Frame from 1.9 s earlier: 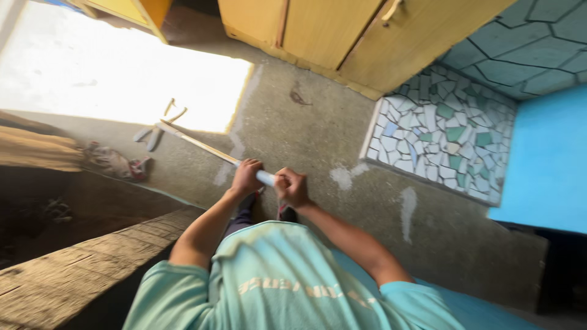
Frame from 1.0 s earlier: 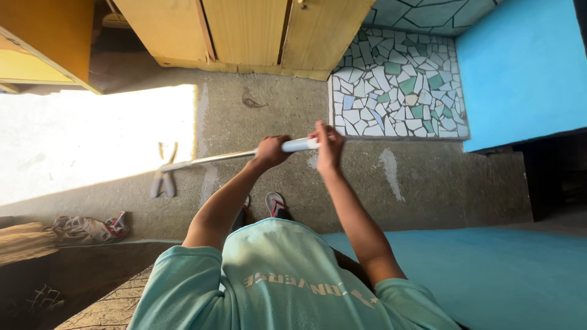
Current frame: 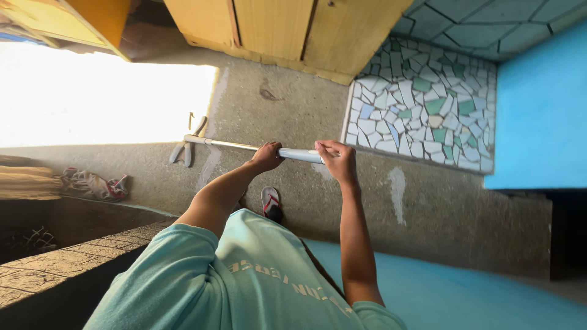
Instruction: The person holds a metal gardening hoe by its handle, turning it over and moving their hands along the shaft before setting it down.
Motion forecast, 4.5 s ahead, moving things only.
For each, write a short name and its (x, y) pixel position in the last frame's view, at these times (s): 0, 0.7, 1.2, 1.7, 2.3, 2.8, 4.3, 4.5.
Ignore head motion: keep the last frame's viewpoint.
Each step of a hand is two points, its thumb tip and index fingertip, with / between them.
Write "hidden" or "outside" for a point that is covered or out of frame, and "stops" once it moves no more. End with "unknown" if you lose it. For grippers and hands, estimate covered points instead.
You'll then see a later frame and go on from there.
long metal pole tool with gray X-shaped head: (244, 147) (186, 134) (109, 132) (97, 138) (140, 144) (223, 160) (135, 155) (116, 146)
left hand: (284, 157)/(281, 152) (238, 143)/(237, 140) (158, 140)/(160, 138) (148, 148)/(148, 145) (187, 156)/(188, 153) (275, 176)/(272, 170) (194, 170)/(193, 160) (168, 153)/(163, 145)
right hand: (318, 146)/(318, 142) (261, 130)/(262, 130) (170, 145)/(171, 144) (173, 163)/(158, 142) (215, 161)/(219, 151) (311, 175)/(316, 166) (216, 176)/(220, 168) (195, 159)/(198, 151)

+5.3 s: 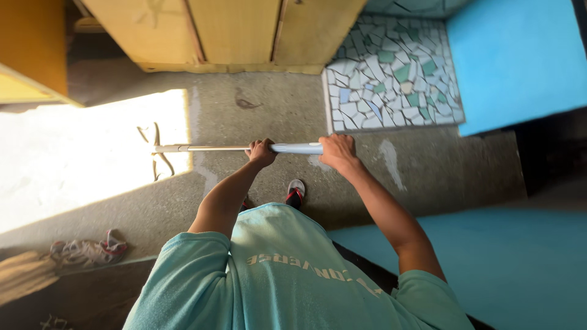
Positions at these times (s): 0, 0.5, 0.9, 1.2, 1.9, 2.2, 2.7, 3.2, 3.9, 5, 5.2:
long metal pole tool with gray X-shaped head: (234, 148) (247, 146) (230, 144) (195, 159) (175, 164) (217, 151) (256, 124) (204, 56) (141, 49) (142, 38) (139, 39)
left hand: (277, 151)/(272, 142) (287, 156)/(282, 148) (272, 150)/(266, 143) (238, 161)/(232, 153) (220, 169)/(218, 159) (253, 150)/(252, 138) (283, 105)/(279, 77) (226, 20)/(213, 9) outside outside outside
right hand: (323, 157)/(324, 150) (340, 157)/(339, 156) (321, 148)/(319, 145) (280, 161)/(277, 156) (252, 172)/(253, 159) (292, 148)/(291, 135) (311, 76)/(321, 61) outside outside outside outside

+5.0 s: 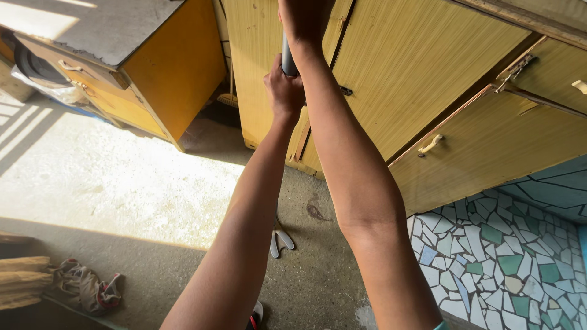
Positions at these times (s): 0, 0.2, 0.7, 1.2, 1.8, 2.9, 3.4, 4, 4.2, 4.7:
long metal pole tool with gray X-shaped head: (283, 147) (281, 149) (281, 158) (279, 159) (278, 155) (300, 194) (341, 243) (346, 277) (341, 277) (317, 258)
left hand: (308, 59)/(292, 69) (308, 63)/(290, 72) (305, 79)/(291, 86) (308, 80)/(291, 87) (307, 74)/(290, 83) (322, 137)/(308, 140) (385, 217)/(376, 208) (392, 300)/(390, 298) (385, 298)/(382, 296) (364, 275)/(358, 272)
right hand: outside/(291, 8) outside/(286, 1) outside outside outside (317, 84)/(324, 90) (427, 203)/(436, 205) outside outside (454, 296)/(464, 300)

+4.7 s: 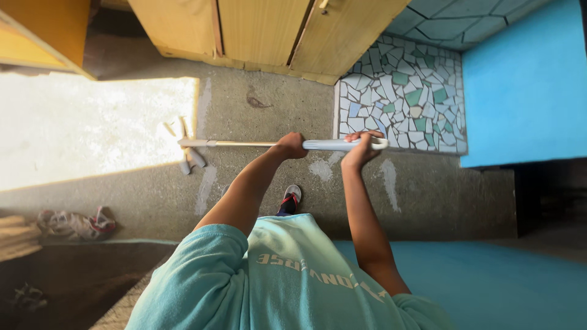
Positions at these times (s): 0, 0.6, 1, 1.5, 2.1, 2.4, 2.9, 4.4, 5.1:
long metal pole tool with gray X-shaped head: (261, 144) (186, 158) (172, 161) (180, 167) (282, 149) (293, 152) (251, 156) (181, 177) (243, 153)
left hand: (306, 149)/(302, 150) (231, 161)/(227, 156) (215, 167)/(213, 160) (217, 174)/(216, 169) (315, 158)/(317, 152) (328, 168)/(331, 161) (292, 168)/(294, 166) (233, 181)/(232, 176) (294, 167)/(287, 164)
right hand: (362, 133)/(369, 134) (268, 154)/(265, 153) (253, 178)/(245, 163) (248, 190)/(239, 178) (360, 164)/(354, 156) (364, 174)/(374, 172) (321, 169)/(335, 172) (261, 192)/(271, 189) (322, 183)/(329, 186)

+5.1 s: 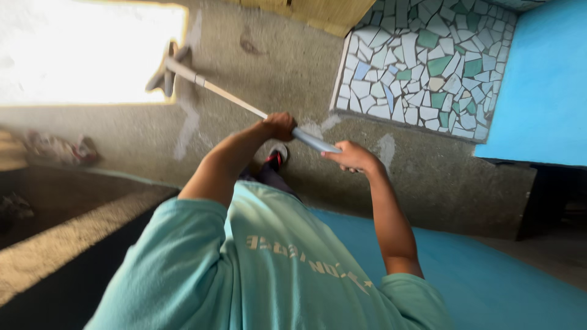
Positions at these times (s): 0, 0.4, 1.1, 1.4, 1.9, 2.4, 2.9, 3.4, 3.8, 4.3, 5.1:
long metal pole tool with gray X-shaped head: (244, 105) (225, 102) (158, 101) (179, 104) (188, 106) (220, 110) (257, 122) (265, 121) (248, 115) (168, 101) (220, 108)
left hand: (299, 131)/(292, 125) (277, 130)/(274, 128) (212, 121)/(213, 118) (239, 128)/(237, 118) (244, 124)/(244, 113) (275, 129)/(268, 115) (293, 137)/(287, 125) (302, 138)/(296, 127) (295, 132)/(294, 125) (217, 119)/(215, 109) (273, 124)/(272, 115)
right hand: (323, 156)/(330, 160) (301, 150)/(311, 151) (238, 145)/(242, 131) (270, 147)/(272, 133) (277, 144)/(281, 129) (301, 141)/(304, 127) (331, 147)/(329, 133) (336, 150)/(336, 136) (330, 142)/(330, 131) (241, 134)/(241, 118) (302, 135)/(303, 119)

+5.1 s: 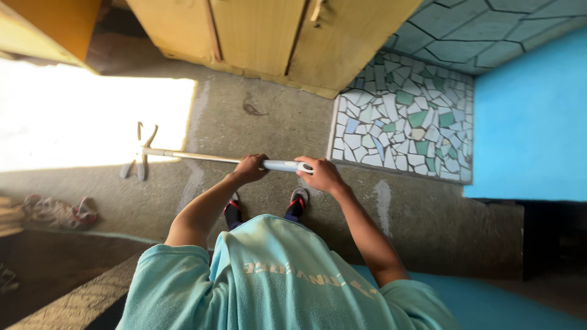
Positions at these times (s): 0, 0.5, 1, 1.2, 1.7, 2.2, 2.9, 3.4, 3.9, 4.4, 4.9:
long metal pole tool with gray X-shaped head: (220, 159) (237, 158) (222, 157) (211, 160) (181, 166) (181, 163) (256, 165) (263, 168) (207, 167) (165, 165) (164, 161)
left hand: (269, 169)/(267, 162) (285, 169)/(282, 163) (273, 166)/(269, 160) (262, 171)/(258, 164) (234, 173)/(230, 166) (222, 172)/(223, 162) (309, 172)/(305, 166) (322, 176)/(321, 171) (270, 174)/(266, 170) (225, 166)/(219, 165) (225, 165)/(221, 161)
right hand: (298, 174)/(296, 161) (316, 162)/(318, 159) (303, 152)/(304, 152) (291, 159)/(292, 159) (251, 169)/(253, 167) (243, 177)/(244, 166) (337, 150)/(333, 152) (349, 148)/(344, 164) (285, 153)/(286, 169) (244, 151)/(247, 169) (250, 148)/(251, 167)

